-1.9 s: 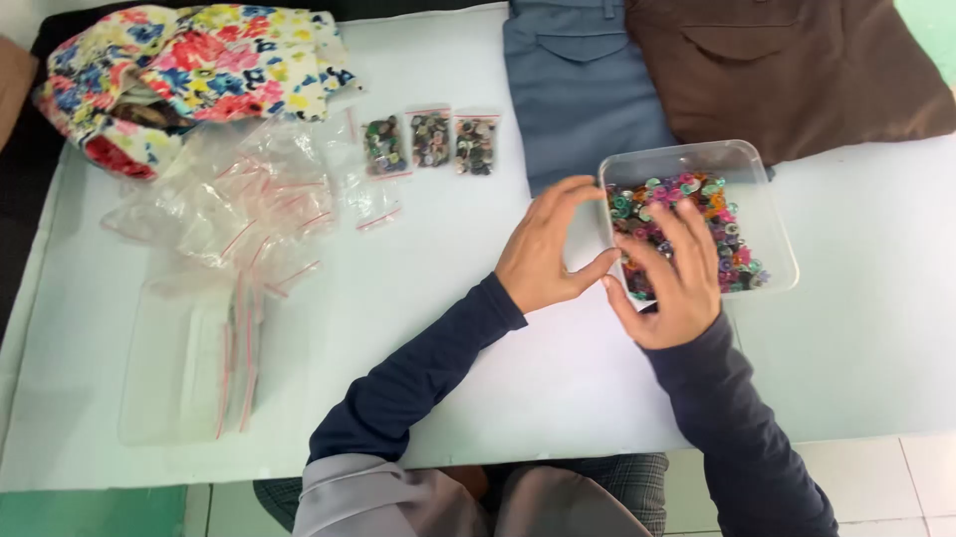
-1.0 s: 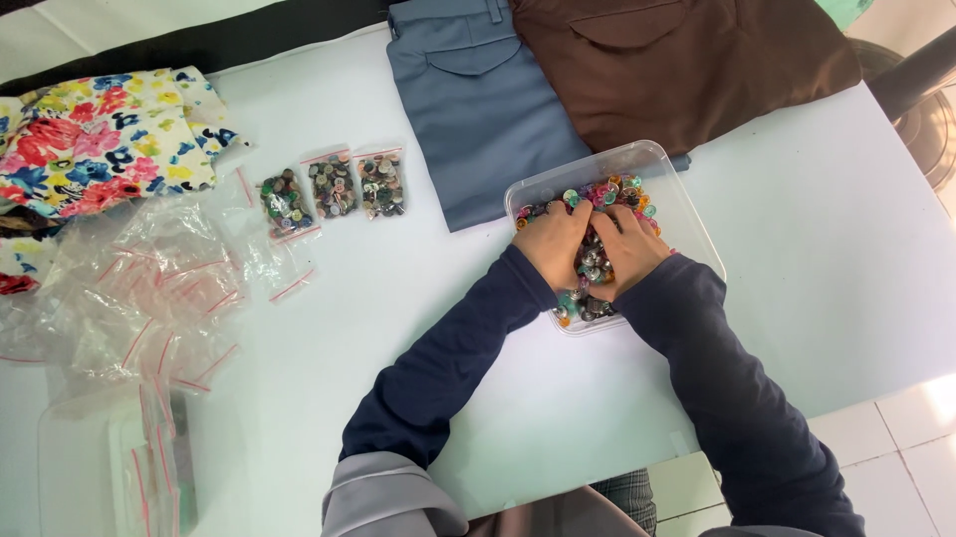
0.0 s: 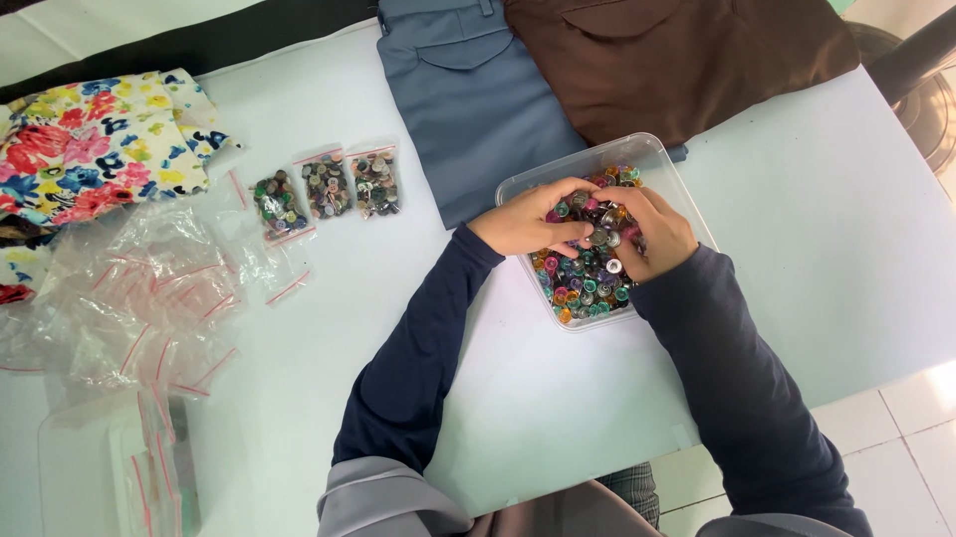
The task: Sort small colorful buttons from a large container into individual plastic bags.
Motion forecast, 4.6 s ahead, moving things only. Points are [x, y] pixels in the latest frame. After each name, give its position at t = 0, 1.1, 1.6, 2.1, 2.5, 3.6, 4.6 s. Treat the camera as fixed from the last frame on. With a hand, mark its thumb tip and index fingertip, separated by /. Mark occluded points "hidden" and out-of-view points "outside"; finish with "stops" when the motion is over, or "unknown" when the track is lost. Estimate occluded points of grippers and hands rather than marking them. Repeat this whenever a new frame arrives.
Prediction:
left hand: [588, 228]/[604, 196] [586, 227]/[594, 213] [577, 218]/[600, 202] [590, 246]/[608, 191] [580, 242]/[602, 199] [590, 258]/[596, 242] [490, 294]/[491, 296]
right hand: [609, 228]/[596, 195] [610, 238]/[606, 218] [617, 219]/[600, 211] [604, 227]/[607, 197] [583, 272]/[588, 252] [630, 223]/[625, 210] [516, 363]/[514, 369]

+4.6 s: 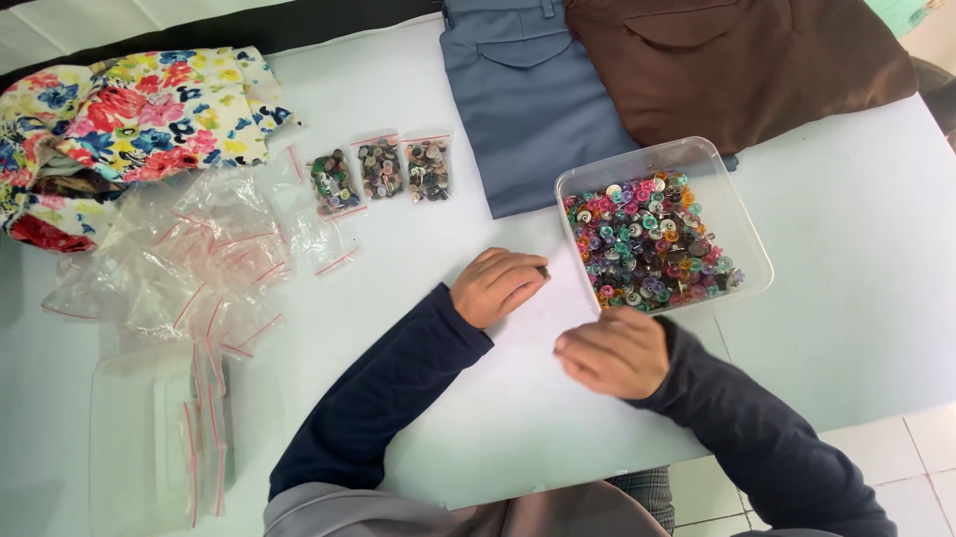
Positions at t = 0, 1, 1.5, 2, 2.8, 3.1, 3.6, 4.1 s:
dark round button: [557, 352] [505, 276] [501, 250] stops
dark round button: [542, 272] [474, 272] [467, 264] stops
left hand: [539, 277]/[540, 279] [474, 275]/[472, 270] [465, 269]/[464, 262] [469, 269]/[466, 260] [468, 268]/[467, 261] [467, 268]/[466, 260] [469, 272]/[465, 250] [583, 300]/[579, 262]
right hand: [565, 343]/[562, 349] [498, 292]/[501, 288] [487, 296]/[493, 256] [488, 299]/[492, 256] [490, 299]/[480, 257] [491, 302]/[484, 257] [489, 303]/[486, 254] [579, 263]/[586, 222]

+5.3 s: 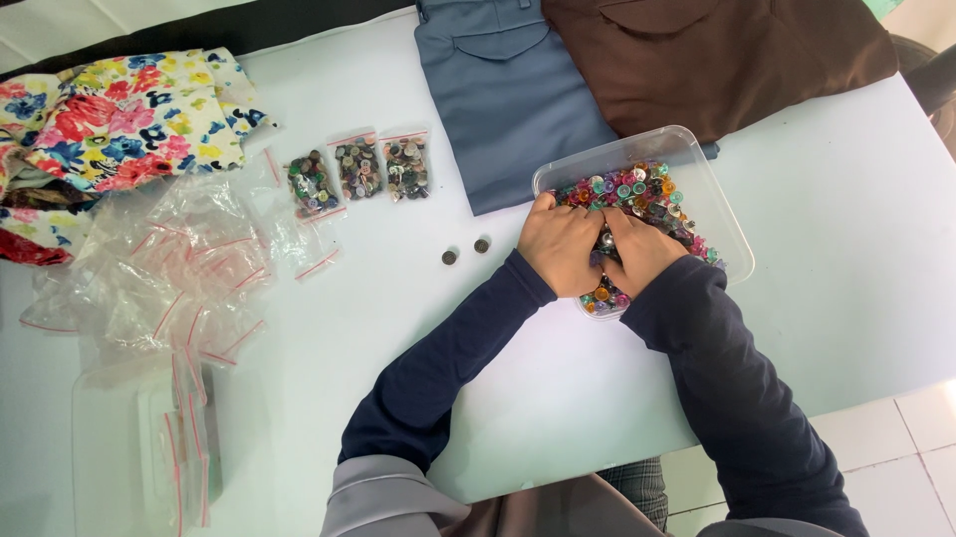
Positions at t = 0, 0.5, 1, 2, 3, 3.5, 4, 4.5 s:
dark round button: hidden hidden hidden hidden hidden hidden [442, 334] [415, 263]
left hand: [595, 264]/[592, 237] [594, 250]/[587, 234] [596, 248]/[589, 233] [612, 207]/[614, 198] [601, 227]/[607, 215] [462, 272]/[469, 260] [404, 288]/[398, 285] [400, 278]/[388, 279]
right hand: [606, 259]/[602, 212] [613, 245]/[619, 230] [603, 241]/[608, 226] [619, 213]/[621, 206] [633, 203]/[613, 199] [559, 296]/[547, 285] [435, 343]/[434, 343] [404, 270]/[410, 270]

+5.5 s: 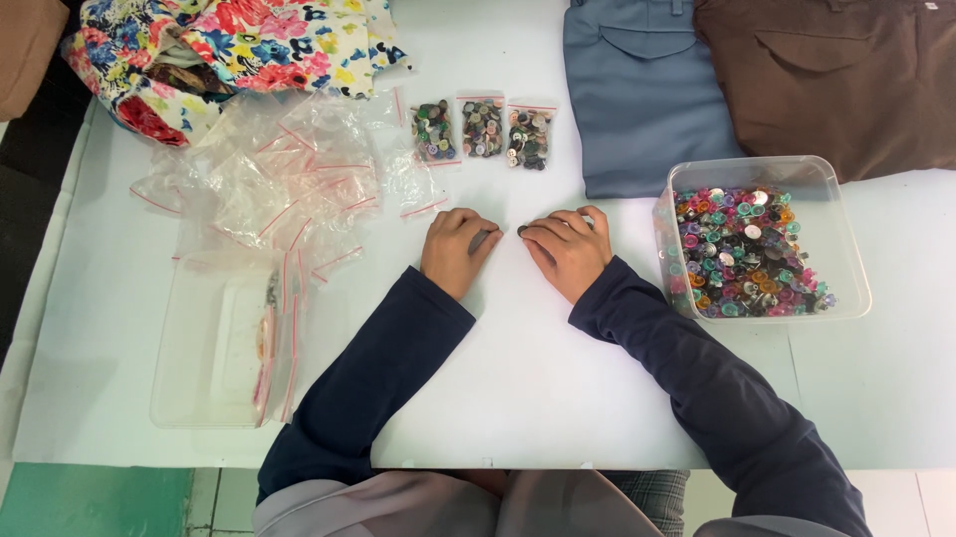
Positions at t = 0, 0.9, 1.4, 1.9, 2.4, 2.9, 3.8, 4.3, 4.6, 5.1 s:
left hand: [495, 232]/[492, 228] [495, 243]/[492, 233] [499, 245]/[495, 229] [594, 315]/[596, 295] [707, 284]/[710, 208] [685, 285]/[697, 225] [703, 274]/[700, 245] [725, 249]/[727, 216] [718, 247]/[747, 203] [757, 251]/[758, 240]
right hand: [527, 235]/[525, 236] [524, 236]/[522, 235] [526, 243]/[526, 230] [644, 287]/[651, 268] [691, 289]/[698, 222] [686, 293]/[697, 229] [737, 262]/[743, 225] [764, 230]/[762, 204] [744, 229]/[746, 213] [719, 262]/[722, 224]

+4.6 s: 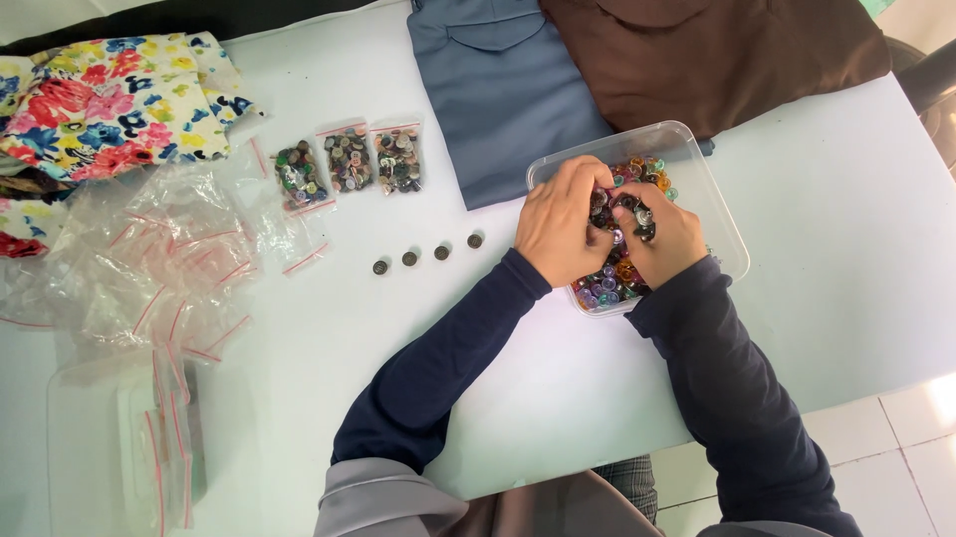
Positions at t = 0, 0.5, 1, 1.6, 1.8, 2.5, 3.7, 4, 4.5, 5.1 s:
dark round button: hidden hidden hidden hidden hidden [634, 200] [498, 291] [499, 289] [482, 265] [481, 255]
dark round button: hidden hidden hidden hidden hidden [597, 217] [468, 296] [457, 279] stops
left hand: [592, 235]/[604, 187] [617, 237]/[615, 226] [628, 245]/[603, 228] [596, 202]/[583, 203] [596, 212]/[588, 205] [608, 229]/[595, 207] [472, 310]/[458, 299] [453, 292]/[449, 298] [446, 284]/[447, 288] [447, 288]/[446, 290]
right hand: [618, 209]/[616, 191] [601, 248]/[596, 208] [595, 242]/[597, 185] [617, 208]/[617, 178] [601, 227]/[605, 196] [633, 212]/[630, 193] [490, 302]/[493, 298] [484, 306]/[488, 298] [471, 313]/[469, 276] [466, 307]/[464, 264]

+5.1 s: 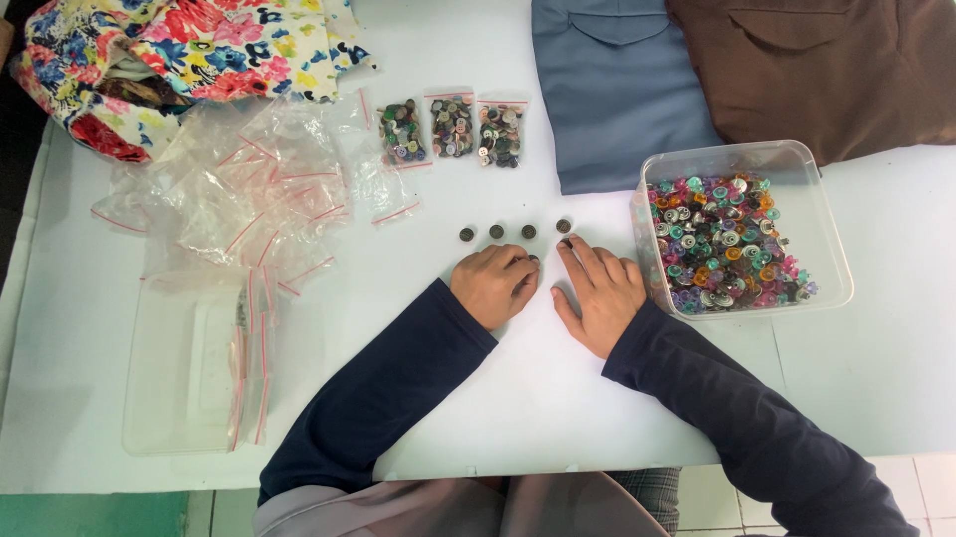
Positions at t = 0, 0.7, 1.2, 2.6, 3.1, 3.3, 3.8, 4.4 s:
bunch of loose colorful buttons: [724, 243] [724, 243] [724, 243] [702, 244] stops
left hand: [534, 268]/[532, 270] [526, 256]/[531, 256] [534, 262]/[531, 256] [660, 246]/[664, 238] [657, 243]/[669, 225] [659, 236]/[669, 223] [691, 221]/[691, 220] [669, 239]/[675, 238]
right hand: [552, 289]/[560, 247] [553, 288]/[559, 244] [554, 291]/[560, 246] [708, 237]/[695, 216] [723, 234]/[730, 218] [717, 236]/[723, 223] [727, 230]/[738, 216] [714, 244]/[717, 229]

